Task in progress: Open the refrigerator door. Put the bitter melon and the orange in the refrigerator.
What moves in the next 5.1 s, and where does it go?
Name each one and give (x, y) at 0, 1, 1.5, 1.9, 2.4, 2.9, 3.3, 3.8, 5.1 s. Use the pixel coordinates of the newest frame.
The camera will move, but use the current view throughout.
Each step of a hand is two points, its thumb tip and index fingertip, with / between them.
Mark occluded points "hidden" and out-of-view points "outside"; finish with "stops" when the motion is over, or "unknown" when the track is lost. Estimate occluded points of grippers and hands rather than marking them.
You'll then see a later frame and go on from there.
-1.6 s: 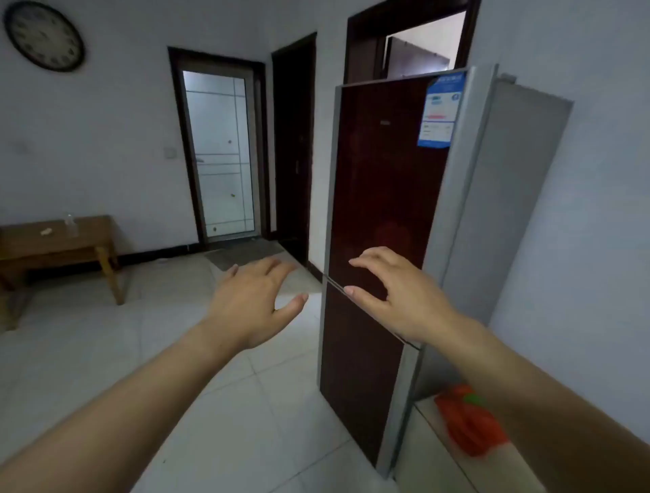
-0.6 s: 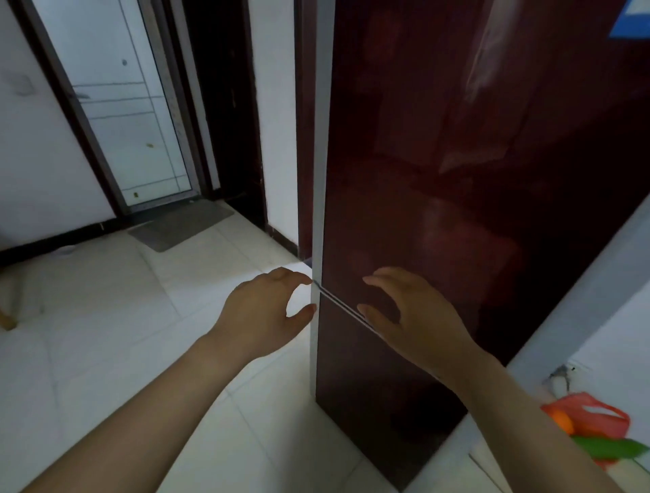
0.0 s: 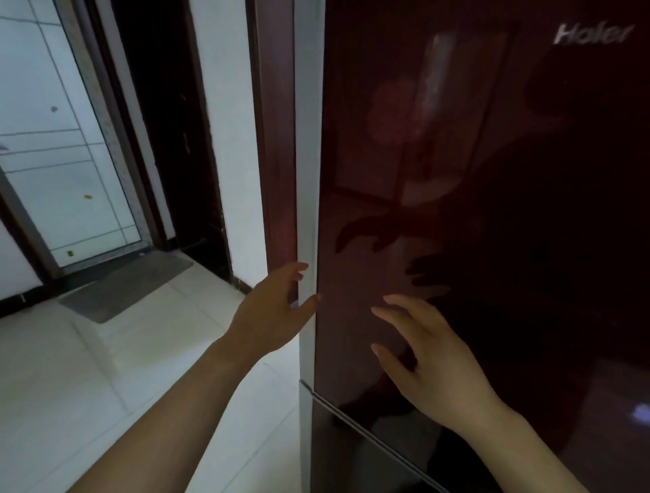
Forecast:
dark red upper refrigerator door: (482, 213) (451, 217) (510, 212) (495, 249) outside hidden hidden hidden outside
left hand: (323, 295)/(310, 266) (307, 255)/(309, 217) (316, 260)/(313, 233) (256, 342)/(233, 285) outside unknown
right hand: (377, 347)/(373, 308) (333, 268)/(360, 227) (352, 312)/(369, 268) (324, 397)/(338, 334) outside unknown

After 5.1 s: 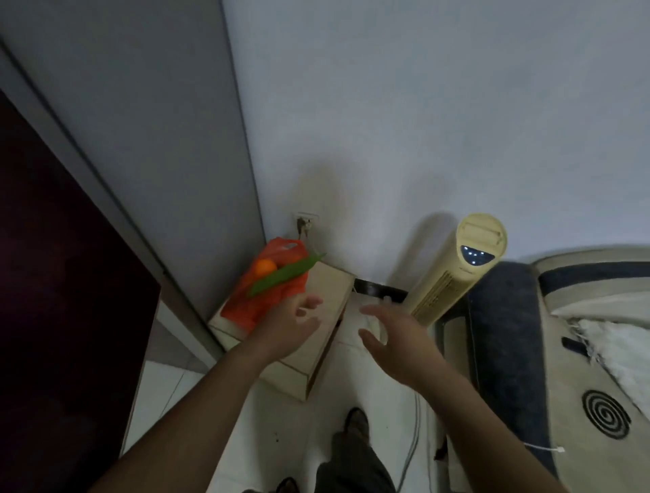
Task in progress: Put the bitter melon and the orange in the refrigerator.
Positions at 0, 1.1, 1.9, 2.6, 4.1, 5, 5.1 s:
green bitter melon: (283, 274) (286, 274) (238, 245) (225, 265) (245, 237) (217, 475) outside
orange: (264, 268) (264, 268) (264, 268) (264, 273) (284, 230) (251, 398) (238, 455)
left hand: (320, 319)/(323, 303) (287, 273)/(279, 260) (248, 253)/(232, 242) (237, 270)/(222, 261) (263, 255)/(241, 232) (251, 469)/outside outside
right hand: (358, 326)/(356, 302) (309, 269)/(303, 255) (292, 248)/(284, 229) (262, 280)/(256, 263) (286, 238)/(271, 214) (268, 414)/(216, 392) (257, 477)/(197, 455)

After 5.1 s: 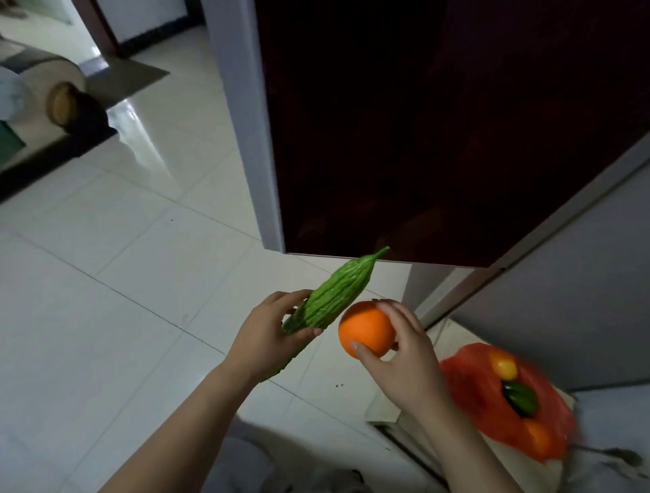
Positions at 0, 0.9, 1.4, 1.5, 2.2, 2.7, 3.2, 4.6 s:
green bitter melon: (325, 302) (72, 175) (168, 89) (185, 78) (325, 45) (437, 52) (530, 59) outside
orange: (367, 329) (107, 178) (197, 96) (217, 89) (331, 52) (432, 50) (534, 43) outside
left hand: (321, 328)/(315, 289) (61, 189)/(56, 165) (160, 99)/(160, 77) (178, 89)/(177, 65) (316, 47)/(328, 34) (431, 49)/(449, 44) (536, 51)/(556, 47) outside
right hand: (351, 343)/(371, 298) (97, 189)/(114, 158) (190, 102)/(204, 83) (210, 96)/(226, 78) (323, 58)/(349, 55) (424, 61)/(455, 54) (522, 59)/(561, 51) outside

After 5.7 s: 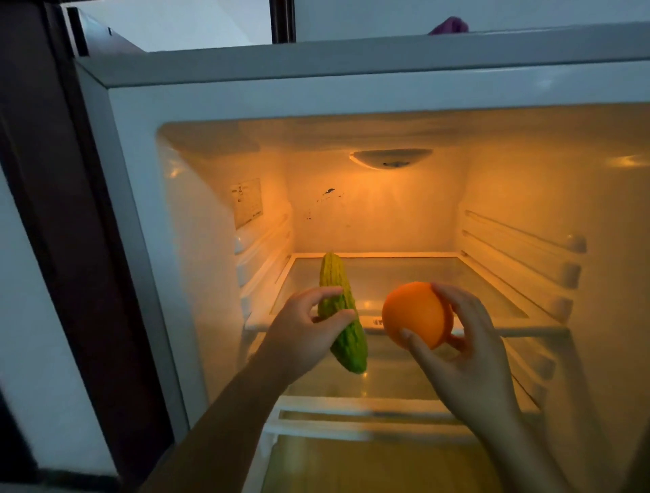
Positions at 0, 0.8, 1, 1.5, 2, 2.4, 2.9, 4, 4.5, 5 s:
green bitter melon: (341, 311) (303, 278) (301, 278) (302, 283) stops
orange: (417, 316) (413, 305) (418, 307) (391, 392) (379, 439) (366, 432) (355, 427) (469, 381) (479, 376) (479, 370)
left hand: (348, 308)/(347, 285) (314, 278)/(308, 259) (318, 282)/(308, 263) (316, 382)/(309, 359) (369, 433)/(358, 402) (370, 442)/(354, 395) (355, 457)/(349, 393) (421, 382)/(415, 361) (429, 388)/(423, 375) (429, 390)/(422, 373)
right hand: (405, 340)/(431, 281) (397, 327)/(429, 271) (406, 334)/(435, 273) (372, 419)/(404, 354) (369, 474)/(393, 403) (388, 465)/(409, 397) (365, 445)/(376, 389) (454, 389)/(483, 361) (460, 386)/(500, 357) (462, 386)/(501, 353)

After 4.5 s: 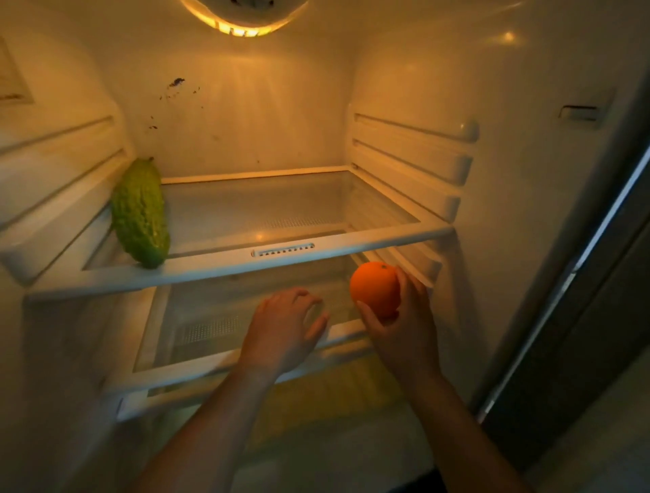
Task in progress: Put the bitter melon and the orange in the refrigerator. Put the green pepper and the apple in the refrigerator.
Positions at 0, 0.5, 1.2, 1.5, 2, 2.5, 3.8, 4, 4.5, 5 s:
left hand: (329, 312)/(322, 299) (329, 314)/(321, 298) (323, 327)/(323, 313) (311, 404)/(324, 369) outside outside unknown
right hand: (360, 302)/(395, 266) (361, 302)/(395, 262) (369, 336)/(399, 294) (348, 423)/(374, 374) outside outside unknown

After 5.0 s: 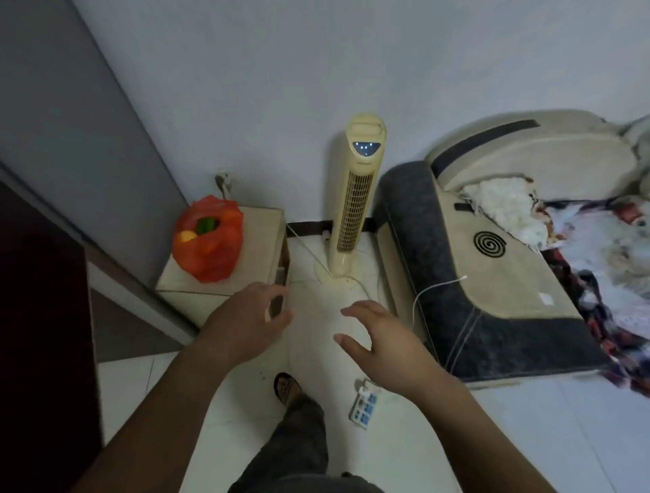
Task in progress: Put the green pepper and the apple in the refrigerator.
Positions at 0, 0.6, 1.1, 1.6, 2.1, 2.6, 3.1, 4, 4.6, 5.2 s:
yellow apple: (186, 238) (186, 238) (186, 238) (186, 238) (186, 238) (186, 238) (186, 238) (186, 238) (191, 238) (211, 206)
red plastic bag: (208, 241) (208, 241) (208, 241) (208, 241) (217, 249) (214, 247) (211, 244) (215, 249) (217, 255) (213, 244)
left hand: (296, 306)/(291, 284) (166, 209)/(166, 206) (161, 189)/(163, 198) (187, 214)/(176, 223) (191, 233)/(172, 236) (210, 260)/(185, 247) (189, 241)/(180, 240) (188, 238)/(180, 240) (197, 251)/(182, 250) (186, 236)/(173, 238)
right hand: (334, 331)/(337, 303) (218, 187)/(218, 176) (193, 177)/(190, 176) (197, 216)/(181, 216) (199, 215)/(197, 220) (208, 216)/(196, 217) (193, 221)/(188, 226) (202, 218)/(198, 221) (198, 243)/(185, 230) (216, 212)/(210, 198)

